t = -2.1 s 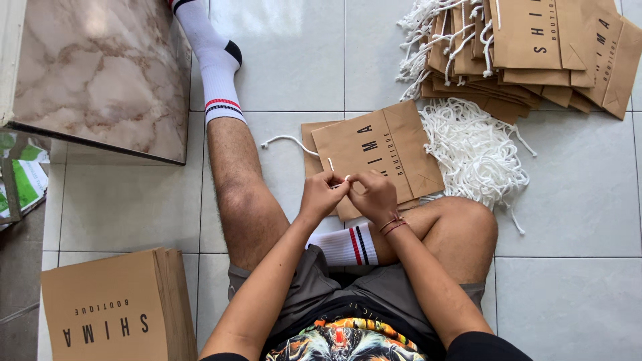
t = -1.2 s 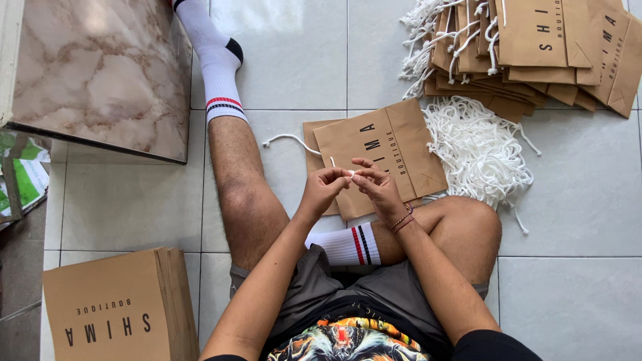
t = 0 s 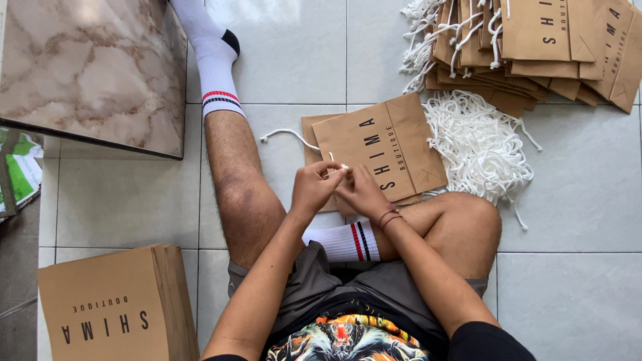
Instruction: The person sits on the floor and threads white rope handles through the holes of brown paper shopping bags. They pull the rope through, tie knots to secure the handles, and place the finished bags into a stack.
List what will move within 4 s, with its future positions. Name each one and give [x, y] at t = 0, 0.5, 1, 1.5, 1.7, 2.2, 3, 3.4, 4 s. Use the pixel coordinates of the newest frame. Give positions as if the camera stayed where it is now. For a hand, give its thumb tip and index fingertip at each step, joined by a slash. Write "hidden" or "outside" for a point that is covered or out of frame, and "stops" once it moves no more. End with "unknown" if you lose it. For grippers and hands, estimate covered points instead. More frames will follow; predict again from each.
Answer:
brown paper shopping bag: [379, 152] [377, 160] [383, 151] [371, 144] [364, 144] [450, 53] [484, 27] stops
brown paper shopping bag: [310, 142] [310, 142] [310, 142] [310, 142] [310, 142] [310, 142] [310, 142] [402, 150] [384, 163]
white rope handle: [343, 167] [337, 194] [343, 192] [332, 184] [320, 154] [371, 80] [431, 20] stops
white rope handle: hidden hidden hidden hidden hidden hidden hidden [499, 117] [442, 117]
left hand: [344, 174]/[344, 170] [329, 165]/[327, 164] [342, 163]/[330, 166] [324, 169]/[325, 162] [314, 158]/[320, 154] [312, 151]/[314, 151] [325, 156]/[323, 155] [329, 180]/[305, 161] [327, 184]/[314, 169]
right hand: [336, 187]/[348, 180] [349, 197]/[335, 186] [354, 183]/[352, 186] [334, 219]/[336, 215] [365, 188]/[361, 198] [458, 134]/[483, 116] [506, 97]/[512, 93] [494, 115]/[499, 113] [449, 125]/[449, 109]

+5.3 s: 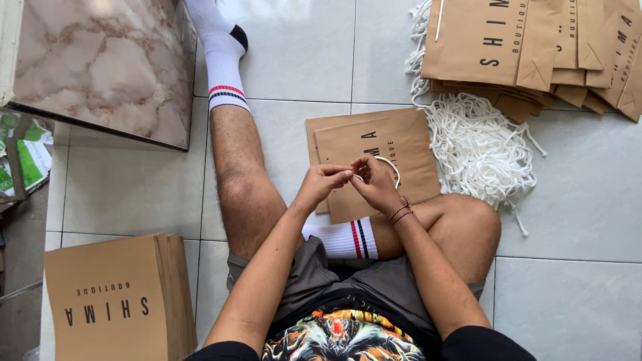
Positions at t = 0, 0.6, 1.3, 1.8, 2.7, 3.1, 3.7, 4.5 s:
white rope handle: [389, 163] [391, 163] [393, 165] [393, 162] [386, 158] [354, 153] [347, 162] [345, 158]
left hand: [352, 174]/[352, 168] [343, 173]/[334, 165] [339, 165]/[336, 155] [338, 156]/[342, 155] [334, 162]/[327, 164] [326, 145]/[334, 145] [338, 158]/[340, 151] [343, 162]/[345, 161]
right hand: [351, 176]/[352, 164] [346, 173]/[346, 169] [349, 159]/[350, 160] [343, 169]/[342, 157] [351, 166]/[342, 151] [349, 167]/[341, 154] [357, 163]/[350, 163] [349, 162]/[346, 158]

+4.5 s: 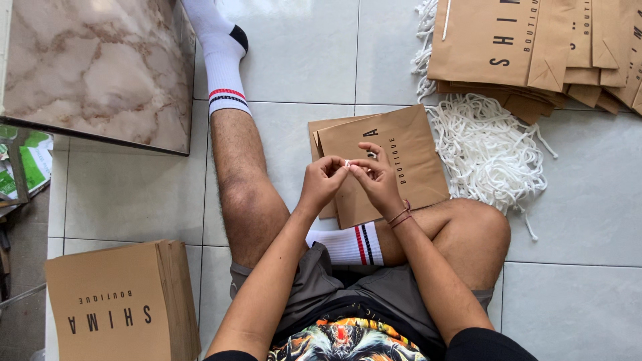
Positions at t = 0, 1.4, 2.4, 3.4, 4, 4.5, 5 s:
white rope handle: [348, 163] [396, 144] [359, 161] [364, 162] [362, 162] [363, 160] [346, 176]
left hand: [346, 168]/[347, 166] [335, 170]/[329, 159] [347, 186]/[338, 174] [340, 181]/[339, 182] [340, 188]/[338, 193] [341, 184]/[339, 185] [344, 181]/[350, 179]
right hand: [352, 168]/[348, 164] [444, 144]/[450, 135] [350, 188]/[348, 183] [346, 189]/[347, 186] [347, 192]/[341, 186] [350, 190]/[344, 171] [350, 186]/[348, 168]

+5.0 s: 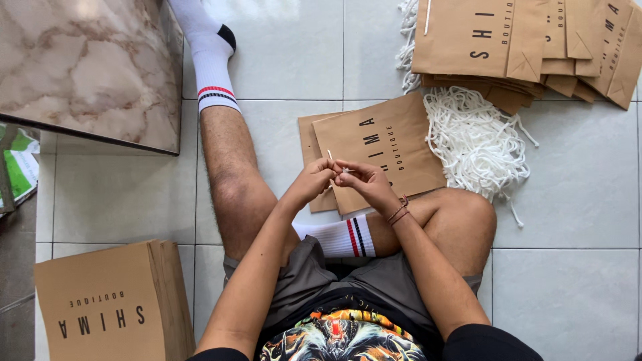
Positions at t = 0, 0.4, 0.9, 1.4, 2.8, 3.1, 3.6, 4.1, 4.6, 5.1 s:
brown paper shopping bag: [380, 152] [380, 152] [380, 152] [380, 152] [366, 119] [361, 158] [374, 161] stops
white rope handle: [337, 168] [338, 170] [337, 165] [339, 163] [307, 147] [280, 130] [293, 135] stops
white rope handle: hidden hidden hidden hidden [471, 146] [463, 150] [388, 155] [394, 165] stops
left hand: [335, 173]/[341, 171] [334, 166]/[335, 167] [335, 166]/[338, 169] [345, 171]/[344, 166] [300, 155]/[306, 145] [305, 146]/[311, 154] [327, 178]/[320, 187] [346, 172]/[346, 166] [337, 176]/[329, 163] [328, 166]/[319, 155]
right hand: [341, 178]/[338, 160] [343, 174]/[338, 166] [342, 166]/[341, 167] [349, 164]/[348, 166] [476, 142]/[485, 141] [477, 133]/[483, 137] [379, 156]/[370, 147] [353, 172]/[351, 167] [340, 174]/[340, 170] [344, 162]/[346, 163]

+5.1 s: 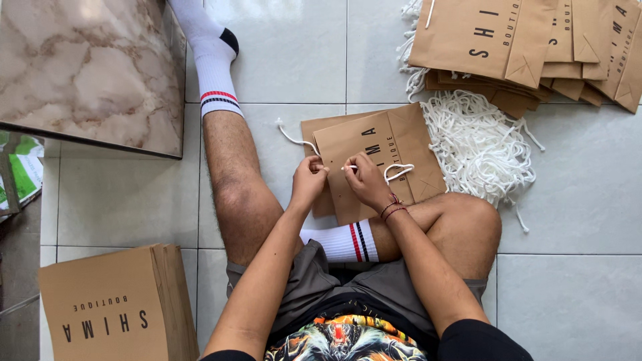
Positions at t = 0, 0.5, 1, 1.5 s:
left hand: [330, 169]/[321, 158] [344, 169]/[341, 160] [336, 162]/[337, 160] [337, 170]/[334, 167]
right hand: [346, 167]/[348, 167] [347, 161]/[347, 159] [346, 169]/[338, 159] [344, 169]/[337, 156]

